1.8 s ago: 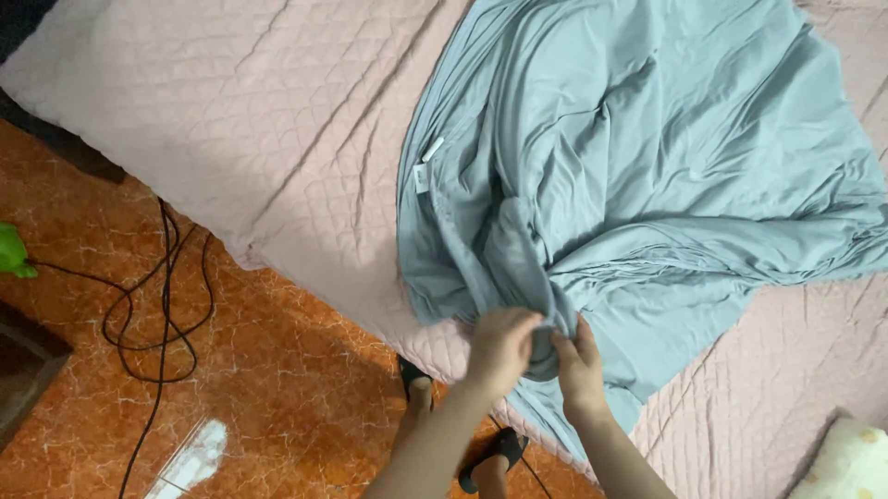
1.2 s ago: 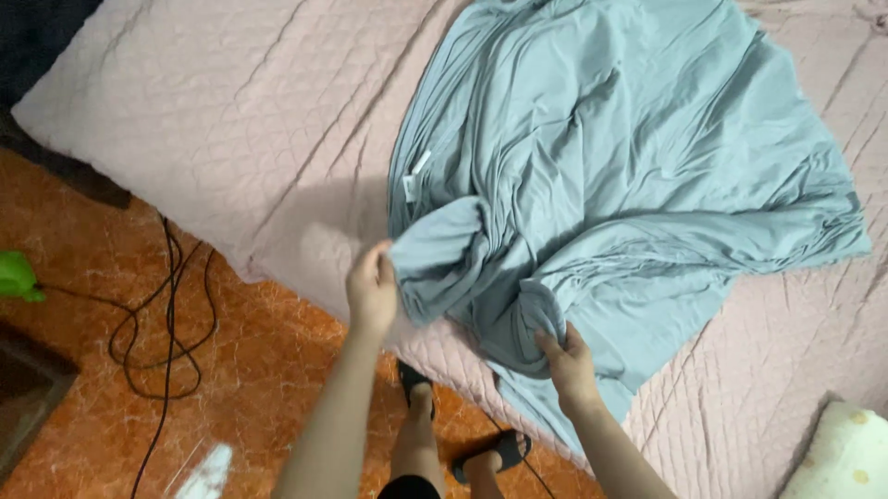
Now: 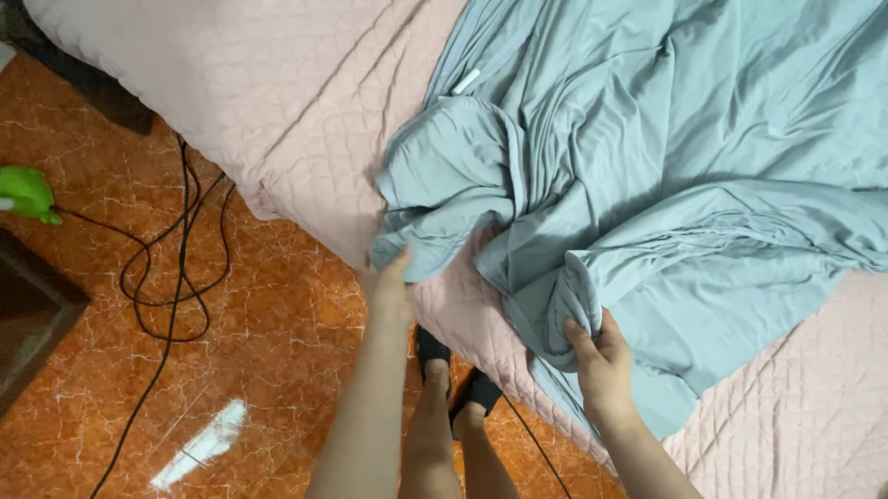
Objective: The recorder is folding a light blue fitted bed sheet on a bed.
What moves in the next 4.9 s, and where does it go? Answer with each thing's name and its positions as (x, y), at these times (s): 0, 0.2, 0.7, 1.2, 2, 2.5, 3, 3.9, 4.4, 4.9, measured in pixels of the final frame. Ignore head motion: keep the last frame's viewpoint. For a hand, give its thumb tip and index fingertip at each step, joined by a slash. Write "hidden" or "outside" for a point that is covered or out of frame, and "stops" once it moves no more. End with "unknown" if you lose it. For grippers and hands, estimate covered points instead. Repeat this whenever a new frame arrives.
light blue fitted bed sheet: (652, 180) (660, 178) (653, 171) (668, 168) (770, 207) outside outside outside outside outside
left hand: (405, 250)/(377, 249) (407, 201)/(395, 189) (397, 153)/(390, 133) (404, 167)/(400, 148) (474, 335)/(490, 322) outside outside (668, 489)/(592, 408) outside/(740, 470) (690, 356)/(651, 288)
right hand: (573, 327)/(572, 305) (572, 326)/(570, 306) (559, 324)/(554, 305) (566, 318)/(561, 307) (762, 362)/(759, 357) outside outside outside outside outside

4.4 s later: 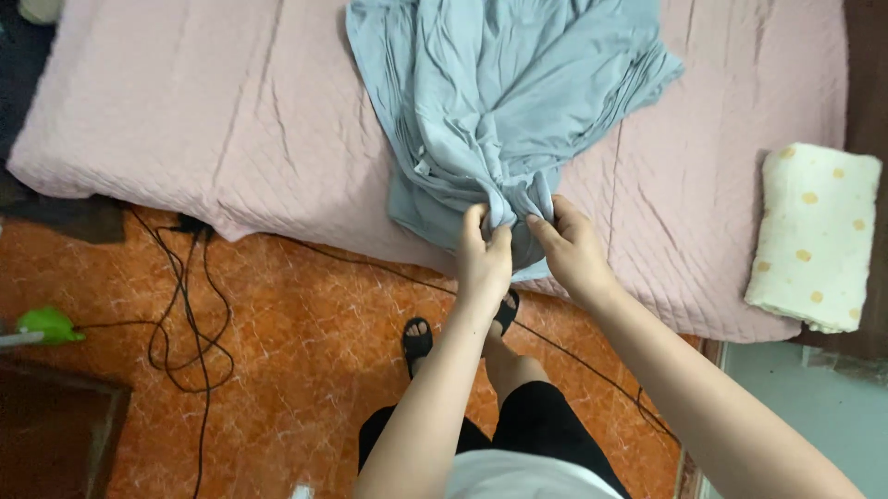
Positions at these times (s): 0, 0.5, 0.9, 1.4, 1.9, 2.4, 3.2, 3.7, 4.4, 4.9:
light blue fitted bed sheet: (499, 97) (489, 90) (497, 76) (515, 98) (483, 121) (512, 120) (571, 105) (559, 110) (550, 123) (516, 136)
left hand: (504, 229)/(498, 211) (426, 164)/(375, 140) (538, 244)/(533, 210) (395, 155)/(395, 143) (184, 200)/(189, 167) (509, 288)/(537, 261) (489, 253)/(478, 251) (402, 254)/(384, 217) (312, 232)/(326, 195) (252, 265)/(262, 233)
right hand: (534, 223)/(531, 215) (602, 188)/(597, 184) (559, 227)/(553, 212) (531, 253)/(493, 275) (554, 233)/(544, 234) (549, 219)/(509, 232) (472, 263)/(470, 253) (575, 133)/(570, 131) (603, 170)/(565, 178) (546, 185)/(528, 200)

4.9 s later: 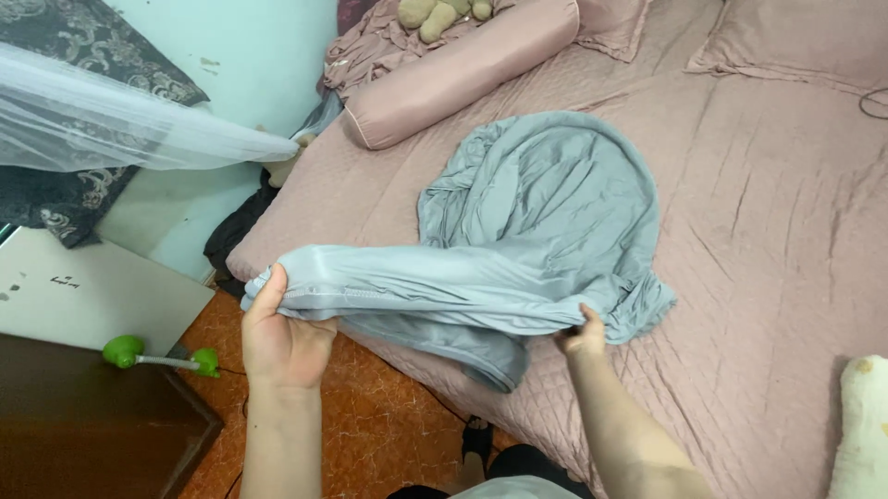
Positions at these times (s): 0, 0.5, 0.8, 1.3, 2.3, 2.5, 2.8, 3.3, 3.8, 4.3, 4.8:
light blue fitted bed sheet: (520, 243) (525, 229) (524, 229) (521, 236) (517, 219) (512, 220) (505, 214) (500, 196) (517, 173) (497, 205) (510, 235)
left hand: (274, 269)/(295, 260) (343, 228)/(365, 223) (346, 227)/(365, 223) (331, 228)/(355, 223) (276, 193)/(300, 186) (262, 197)/(284, 192) (253, 185)/(276, 182) (195, 187)/(217, 174) (508, 238)/(515, 259) (532, 340)/(534, 312) (585, 385)/(582, 364)
right hand: (584, 296)/(573, 309) (555, 295)/(549, 311) (583, 286)/(573, 292) (591, 278)/(574, 293) (604, 258)/(597, 266) (661, 229)/(654, 237) (574, 298)/(568, 309) (622, 256)/(615, 244) (533, 298)/(532, 274) (577, 263)/(563, 255) (554, 292)/(555, 281)

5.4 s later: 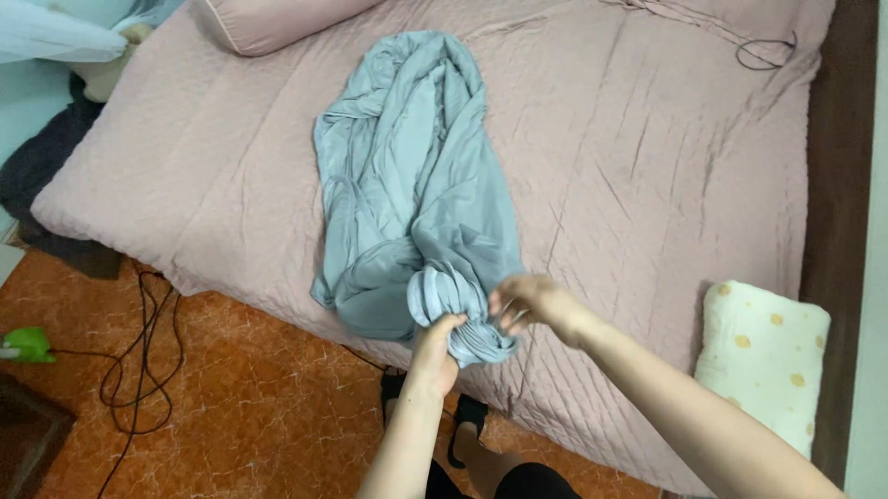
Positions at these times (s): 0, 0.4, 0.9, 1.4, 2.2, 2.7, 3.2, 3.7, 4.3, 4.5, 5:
light blue fitted bed sheet: (409, 201) (412, 197) (433, 217) (431, 211) (465, 204) (471, 198) (457, 205) (446, 200) (452, 200) (448, 199) (433, 191)
left hand: (472, 317)/(461, 303) (489, 359)/(485, 326) (417, 331)/(413, 326) (370, 319)/(364, 315) (529, 303)/(514, 302) (542, 319)/(530, 320) (542, 325)/(540, 319) (388, 274)/(389, 272) (368, 210)/(348, 207) (365, 217)/(355, 215) (433, 268)/(446, 241)
right hand: (502, 299)/(489, 305) (490, 318)/(490, 320) (662, 196)/(654, 178) (526, 360)/(496, 355) (571, 333)/(559, 341) (561, 324)/(565, 324) (558, 311)/(542, 316) (516, 292)/(519, 283) (484, 339)/(494, 336) (480, 334)/(494, 332) (500, 297)/(499, 292)

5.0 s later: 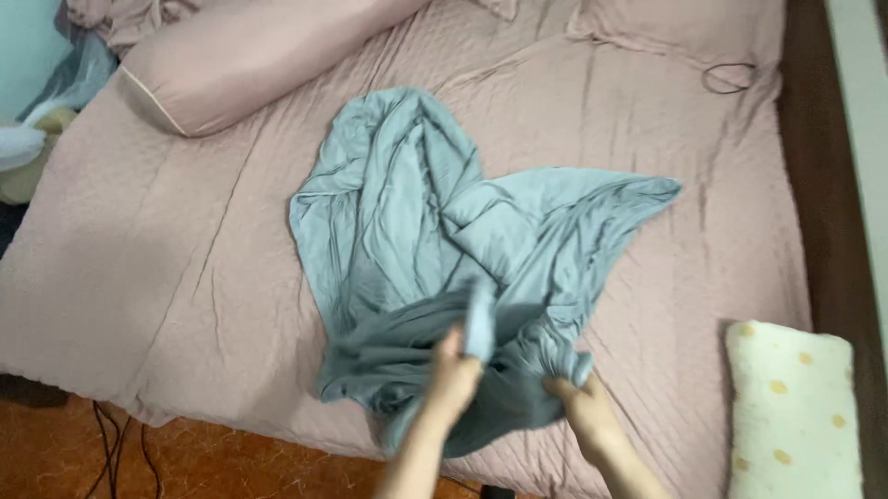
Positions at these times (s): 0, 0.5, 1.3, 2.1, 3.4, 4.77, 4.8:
light blue fitted bed sheet: (451, 270) (488, 297) (572, 302) (541, 270) (530, 272) (545, 241) (547, 243)
left hand: (471, 363)/(477, 326) (554, 438)/(574, 397) (374, 376)/(371, 361) (435, 325)/(431, 321) (445, 314)/(460, 323) (504, 355)/(482, 349) (498, 352)/(478, 348)
right hand: (555, 385)/(548, 375) (570, 375)/(564, 373) outside/(876, 304) (858, 350)/(841, 329) (809, 436)/(785, 415) (609, 330)/(599, 330) (620, 330)/(614, 329)

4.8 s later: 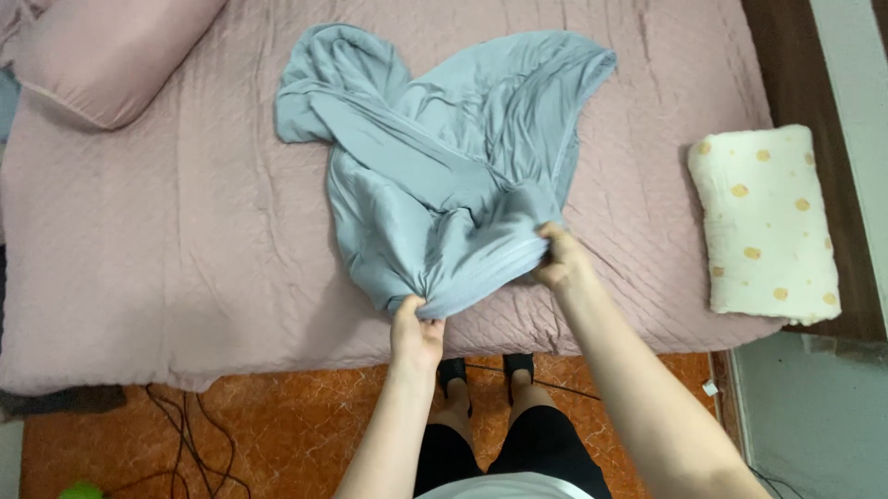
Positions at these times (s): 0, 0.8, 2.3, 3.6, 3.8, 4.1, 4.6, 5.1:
light blue fitted bed sheet: (441, 166) (478, 177) outside (472, 152) (483, 122) outside outside (494, 111)
left hand: (425, 288)/(410, 289) (371, 289)/(385, 282) outside (348, 330)/(351, 340) (353, 278)/(347, 271) outside outside (349, 246)/(330, 245)
right hand: (530, 233)/(529, 232) (728, 218)/(713, 192) outside (646, 281)/(645, 288) (657, 229)/(648, 231) outside outside (661, 210)/(654, 206)

